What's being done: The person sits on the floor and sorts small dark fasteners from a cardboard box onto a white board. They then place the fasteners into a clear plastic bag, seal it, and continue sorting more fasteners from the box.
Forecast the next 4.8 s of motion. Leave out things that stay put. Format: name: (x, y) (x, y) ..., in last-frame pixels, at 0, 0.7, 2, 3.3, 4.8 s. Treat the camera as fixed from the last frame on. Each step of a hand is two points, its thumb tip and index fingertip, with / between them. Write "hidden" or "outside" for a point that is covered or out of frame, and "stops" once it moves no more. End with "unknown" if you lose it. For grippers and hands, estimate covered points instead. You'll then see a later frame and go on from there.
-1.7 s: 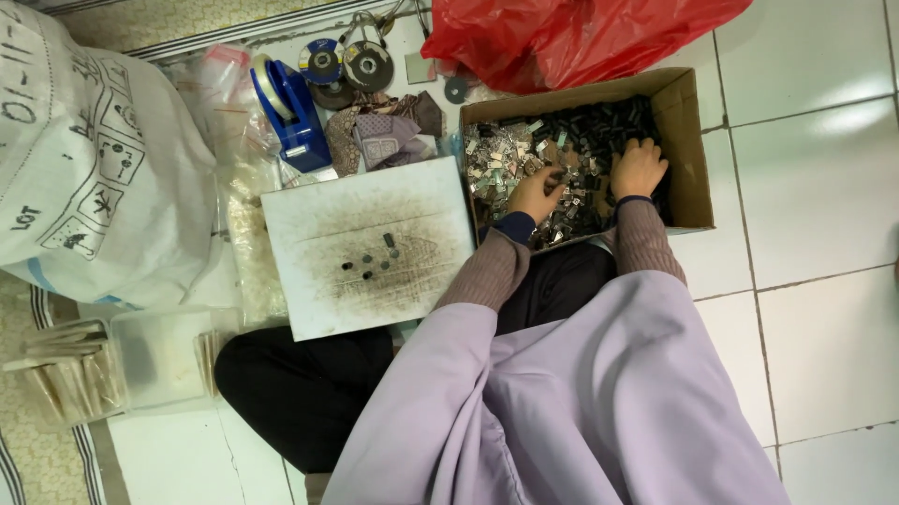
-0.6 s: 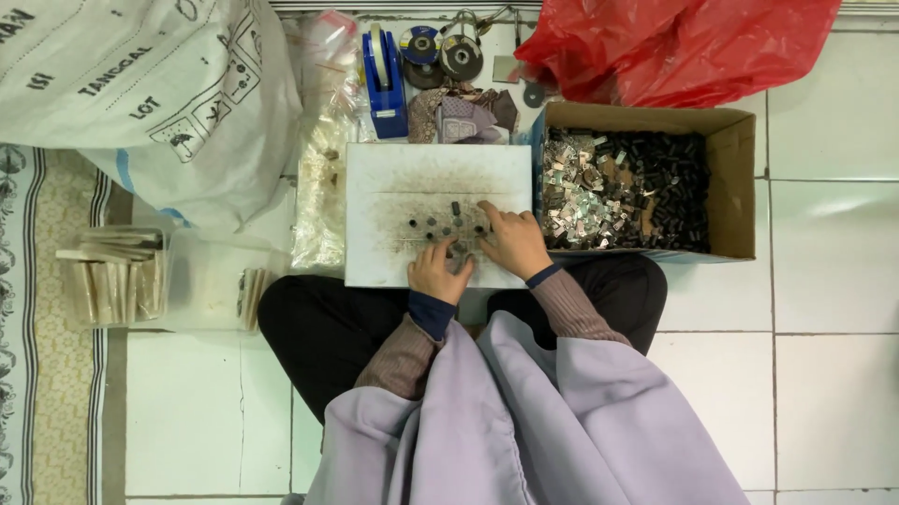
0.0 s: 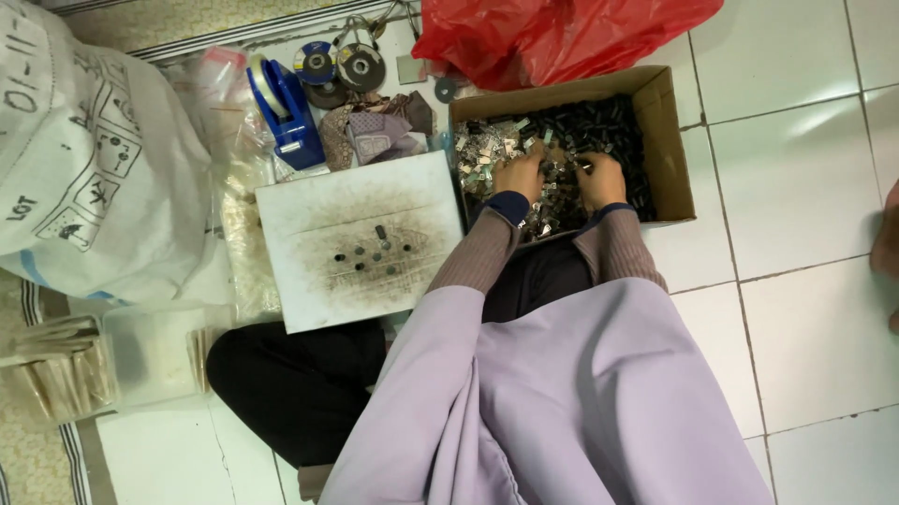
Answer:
left hand: (540, 173)/(539, 156) (540, 161)/(545, 158) (361, 235)/(357, 216) (264, 247)/(256, 239) (536, 168)/(540, 157)
right hand: (577, 167)/(580, 155) (581, 171)/(585, 158) (398, 237)/(396, 223) (459, 212)/(462, 186) (610, 181)/(609, 180)

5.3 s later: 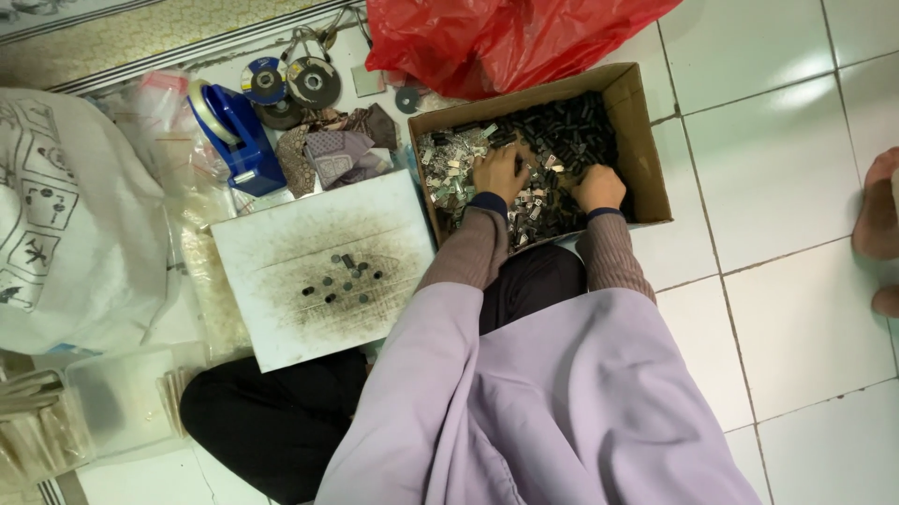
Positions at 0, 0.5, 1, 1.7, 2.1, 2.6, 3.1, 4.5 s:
small dark fastener: hidden (577, 157) (356, 241) stops
left hand: (525, 167)/(515, 159) (451, 223)/(434, 219) (338, 262)/(325, 256) (379, 211)/(374, 198) (523, 169)/(520, 153) (514, 164)/(519, 150) (516, 159)/(514, 149) (333, 243)/(324, 229)
right hand: (580, 186)/(586, 185) (568, 156)/(578, 139) (362, 241)/(356, 222) (448, 184)/(451, 166) (566, 157)/(570, 141) (552, 163)/(554, 134) (549, 153)/(553, 140) (352, 260)/(337, 251)

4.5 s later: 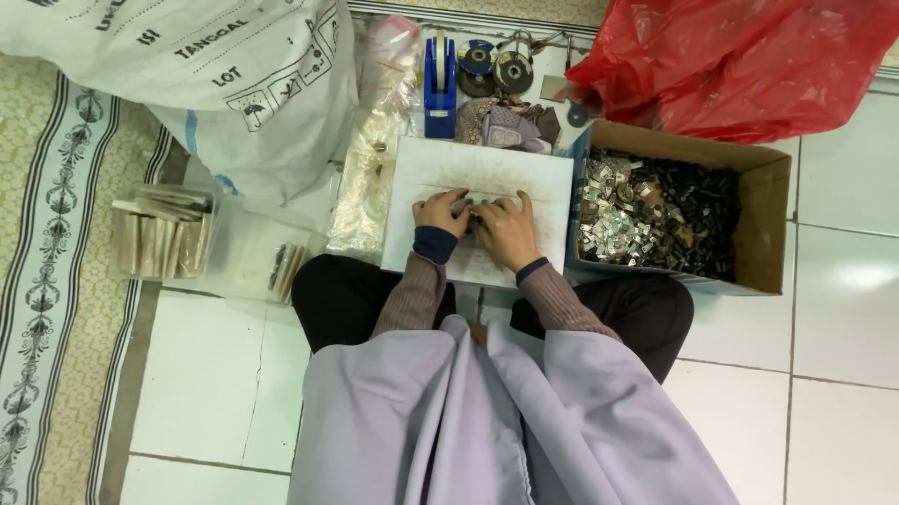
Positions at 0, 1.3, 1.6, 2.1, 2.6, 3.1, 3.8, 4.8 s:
small dark fastener: (476, 210) (506, 226) (506, 226) (506, 226) (506, 226) (506, 226) hidden hidden
small dark fastener: hidden hidden hidden hidden (700, 211) (714, 225) (498, 228) (502, 224)
small dark fastener: hidden hidden hidden hidden (640, 216) (634, 204) (463, 227) (479, 244)
left hand: (469, 205)/(466, 192) (642, 211)/(661, 199) (643, 215)/(649, 208) (650, 214)/(649, 215) (649, 223)/(646, 218) (640, 200)/(649, 192) (461, 224)/(462, 216) (638, 209)/(642, 195)
right hand: (481, 225)/(475, 211) (666, 216)/(670, 210) (674, 210)/(683, 211) (695, 205)/(702, 210) (691, 206)/(697, 208) (704, 218)/(711, 220) (492, 233)/(496, 223) (706, 224)/(716, 219)

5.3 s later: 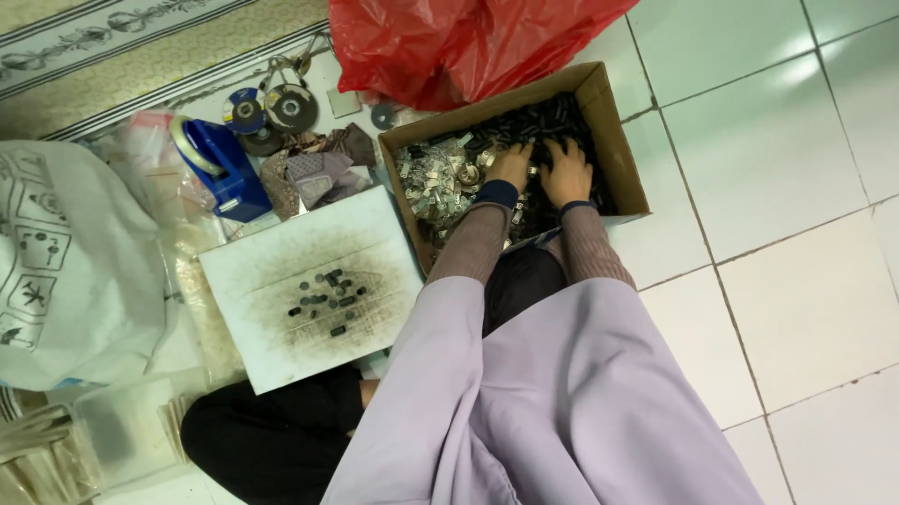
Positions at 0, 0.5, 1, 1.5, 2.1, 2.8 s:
small dark fastener: hidden hidden (574, 149) (431, 255) (397, 267) (363, 287)
small dark fastener: hidden hidden (482, 179) (380, 291) (341, 299) (328, 304)
left hand: (520, 170)/(530, 144) (518, 163)/(522, 158) (485, 178)/(478, 164) (377, 305)/(360, 299) (333, 319)/(319, 313) (520, 183)/(520, 163)
right hand: (543, 167)/(547, 142) (546, 162)/(549, 152) (562, 153)/(567, 138) (414, 282)/(408, 271) (374, 311)/(366, 290) (579, 152)/(580, 143)

